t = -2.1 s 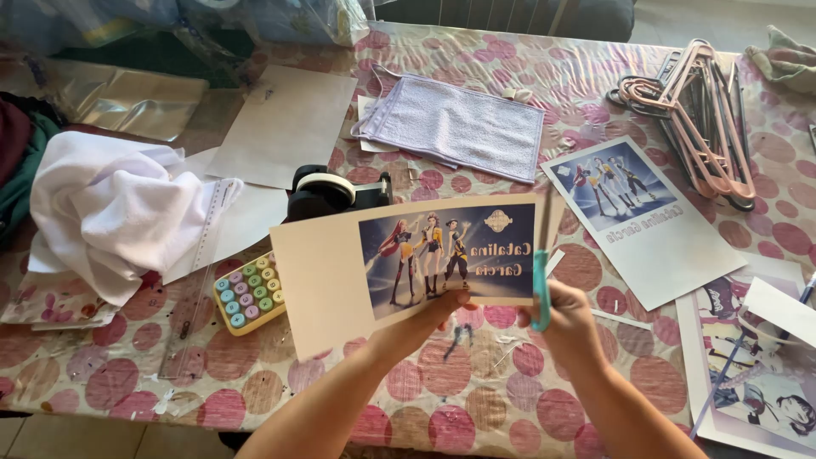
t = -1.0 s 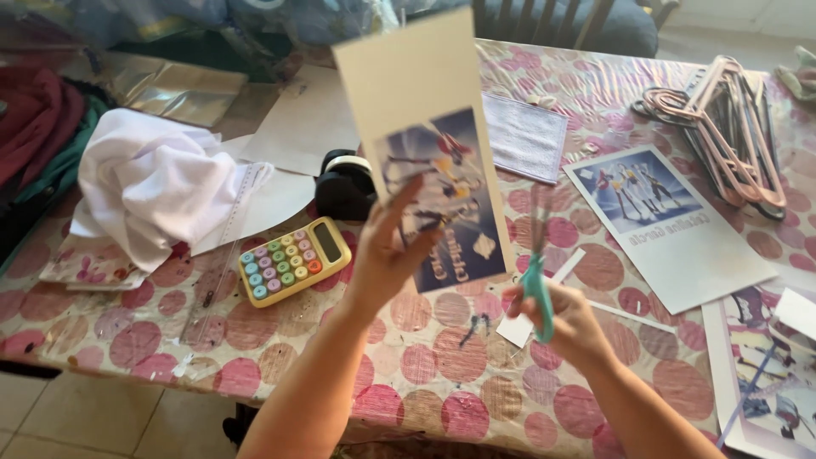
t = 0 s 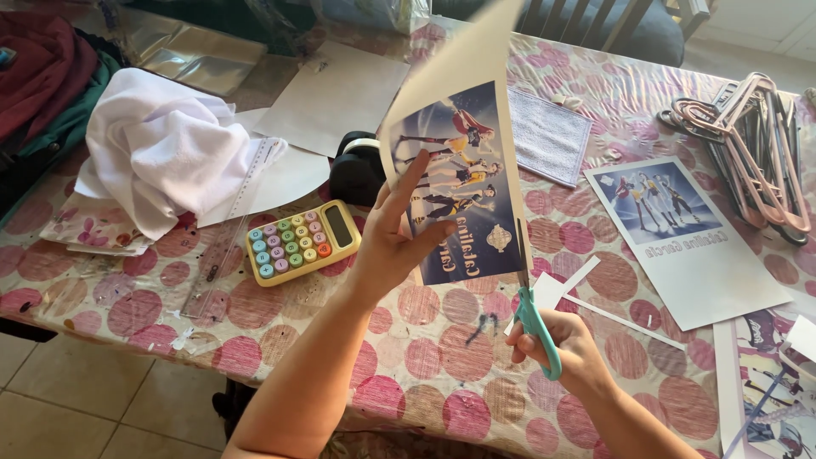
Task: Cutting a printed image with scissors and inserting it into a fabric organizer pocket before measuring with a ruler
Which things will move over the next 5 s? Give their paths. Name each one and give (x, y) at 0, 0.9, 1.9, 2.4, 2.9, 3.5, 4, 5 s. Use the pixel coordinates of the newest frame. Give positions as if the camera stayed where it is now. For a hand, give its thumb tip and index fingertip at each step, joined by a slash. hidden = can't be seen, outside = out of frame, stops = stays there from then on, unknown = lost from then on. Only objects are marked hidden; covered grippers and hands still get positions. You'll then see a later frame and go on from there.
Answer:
printed picture with name and figures: (451, 181) (450, 179) (464, 190) (466, 192) (479, 208) (499, 227) (499, 232) (526, 267)
teal-handled scissors: (527, 298) (527, 298) (531, 296) (532, 297) (541, 301) (550, 300) (552, 295) (572, 292)
left hand: (452, 227)/(424, 159) (451, 227)/(421, 159) (460, 236)/(437, 169) (462, 240)/(438, 171) (473, 253)/(453, 186) (484, 271)/(473, 201) (486, 275)/(474, 205) (505, 304)/(504, 234)
right hand: (519, 341)/(508, 342) (516, 337)/(512, 346) (518, 333)/(516, 344) (516, 329)/(517, 343) (521, 325)/(518, 337) (526, 322)/(522, 331) (525, 321)/(522, 333) (537, 314)/(531, 302)

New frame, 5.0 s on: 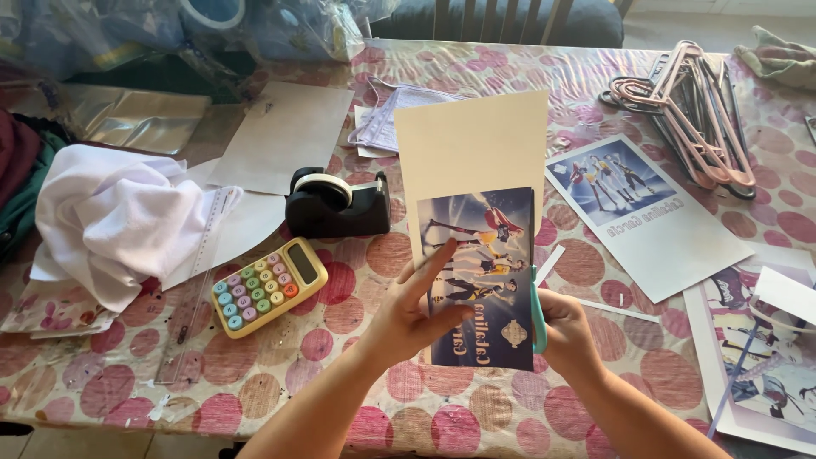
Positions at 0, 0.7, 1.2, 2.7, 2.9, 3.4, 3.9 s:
printed picture with name and figures: (479, 274) (485, 281) (474, 303) (376, 220) (391, 231) (408, 237) (399, 239)
teal-handled scissors: (535, 288) (539, 285) (663, 224) (490, 298) (500, 289) (506, 285) (506, 283)
left hand: (467, 314)/(452, 247) (474, 318)/(461, 249) (454, 333)/(468, 267) (415, 233)/(433, 242) (434, 255)/(441, 270) (442, 260)/(455, 276) (435, 258)/(450, 276)
right hand: (505, 316)/(499, 304) (506, 310)/(502, 306) (579, 250)/(608, 203) (495, 337)/(489, 344) (497, 326)/(496, 338) stops

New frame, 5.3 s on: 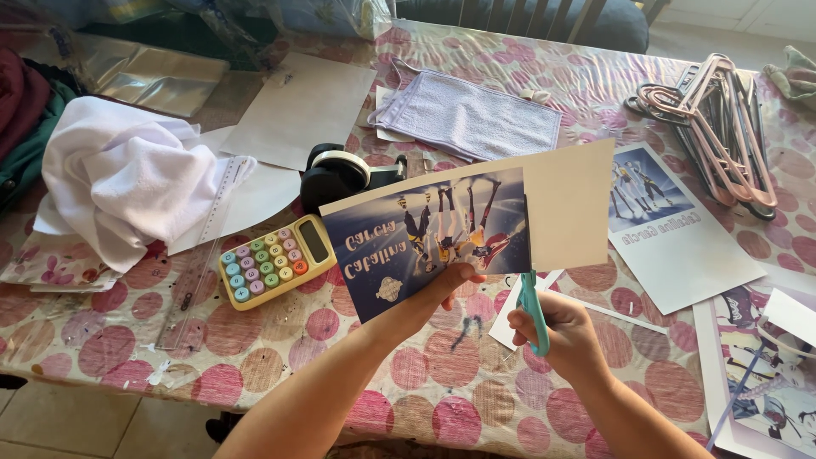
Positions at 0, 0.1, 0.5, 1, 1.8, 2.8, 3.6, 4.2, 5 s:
printed picture with name and figures: (431, 238) (432, 238) (444, 250) (455, 255) (500, 225) (421, 185) (424, 186) (422, 186) (446, 202)
teal-handled scissors: (528, 280) (529, 280) (540, 281) (548, 281) (587, 272) (509, 293) (511, 294) (509, 291) (518, 293)
left hand: (467, 265)/(478, 287) (468, 266)/(479, 286) (477, 272)/(488, 290) (486, 287)/(496, 308) (468, 257)/(463, 252) (436, 246)/(417, 182) (440, 252)/(420, 186) (439, 251)/(418, 185) (456, 267)/(440, 201)
right hand: (513, 318)/(513, 327) (513, 319)/(513, 327) (518, 314)/(518, 318) (523, 309)/(522, 319) (512, 299)/(537, 253) (502, 335)/(498, 340) (503, 336)/(499, 341) (500, 334)/(503, 343) (502, 325)/(506, 346)

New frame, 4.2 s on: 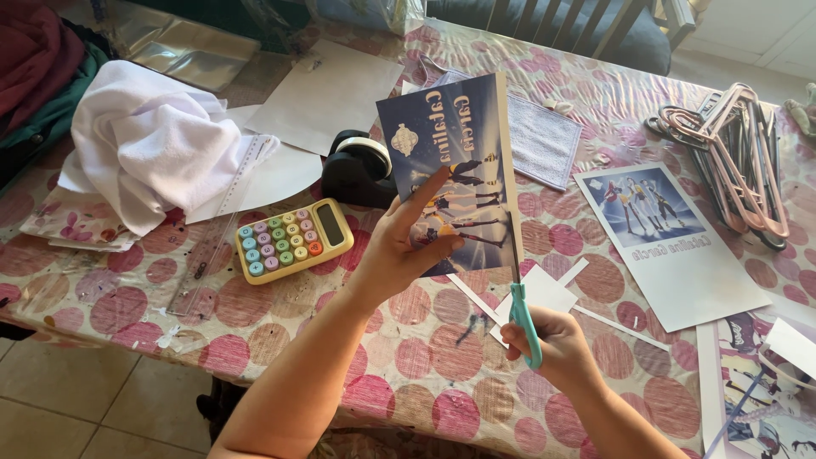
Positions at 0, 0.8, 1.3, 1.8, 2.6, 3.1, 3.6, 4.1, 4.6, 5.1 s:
printed picture with name and figures: (449, 176) (470, 194) (487, 215) (487, 217) (503, 237) (515, 254) (522, 266) (524, 267) (492, 229) (403, 177)
teal-handled scissors: (518, 291) (530, 292) (542, 288) (544, 288) (557, 285) (575, 282) (587, 280) (608, 274) (616, 240) (658, 284)
left hand: (458, 241)/(444, 174) (473, 259)/(464, 192) (484, 276)/(482, 210) (485, 278)/(484, 212) (495, 296)/(497, 230) (503, 311)/(510, 247) (507, 322)/(519, 258) (510, 323)/(523, 259) (486, 282)/(490, 214) (425, 210)/(398, 172)
right hand: (505, 332)/(507, 341) (509, 323)/(511, 344) (516, 320)/(512, 330) (514, 320)/(511, 328) (519, 324)/(512, 315) (521, 315)/(519, 297) (529, 312)/(526, 292) (534, 300)/(545, 315) (586, 277)/(586, 270) (675, 301)/(685, 306)

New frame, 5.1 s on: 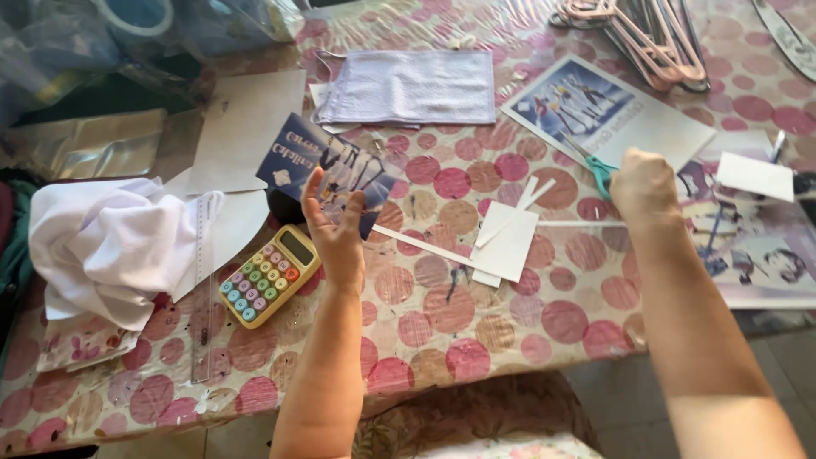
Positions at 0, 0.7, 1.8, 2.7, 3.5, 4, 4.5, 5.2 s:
printed picture with name and figures: (326, 175) (341, 174) (386, 184) (430, 202) (450, 211) (452, 217) (370, 196) (316, 202)
lavender fabric organizer with strap: (413, 87) (413, 87) (413, 87) (413, 87) (394, 80) (373, 85) (391, 10) (469, 247)
white paper scraps: (505, 241) (501, 226) outside hidden hidden hidden hidden (787, 167)
left hand: (358, 195)/(321, 172) (380, 192)/(337, 169) (407, 213)/(377, 178) (425, 224)/(419, 217) (413, 235)/(409, 228) (412, 245)/(410, 237) (352, 215)/(346, 244) (295, 217)/(295, 228)
right hand: (621, 173)/(631, 173) (511, 237)/(487, 225) outside (464, 192)/(446, 174) (440, 99)/(454, 102) (431, 53)/(438, 72) outside (549, 320)/(547, 291)

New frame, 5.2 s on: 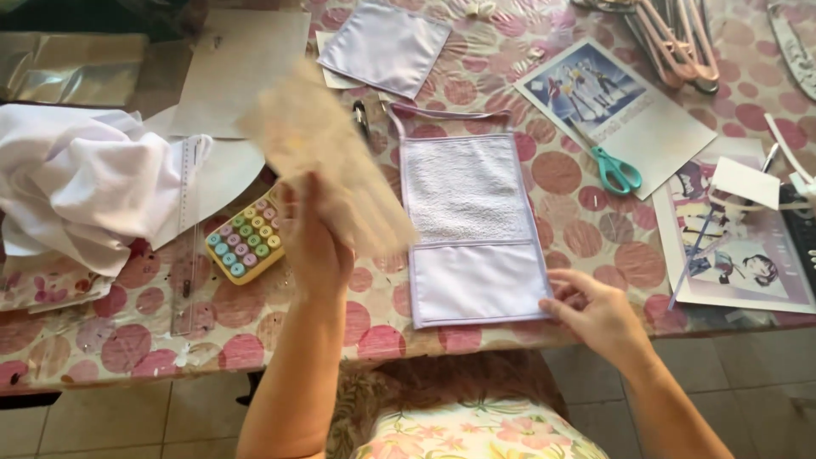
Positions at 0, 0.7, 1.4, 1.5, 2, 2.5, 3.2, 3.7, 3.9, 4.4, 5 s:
printed picture with name and figures: (331, 163) (487, 290) (478, 293) (479, 292) (478, 291) (476, 290) (459, 290) (462, 297) (462, 297) (476, 298) (483, 303)
left hand: (308, 177)/(307, 189) (409, 280)/(425, 261) (430, 317)/(427, 286) stops
right hand: (545, 306)/(546, 278) (543, 309)/(550, 279) (540, 309)/(545, 286) (539, 309)/(546, 285) (536, 307)/(543, 283) (533, 308)/(539, 284) (524, 333)/(527, 322) (510, 354)/(500, 347) (509, 358)/(500, 349) (547, 320)/(550, 307) (554, 316)/(560, 305)

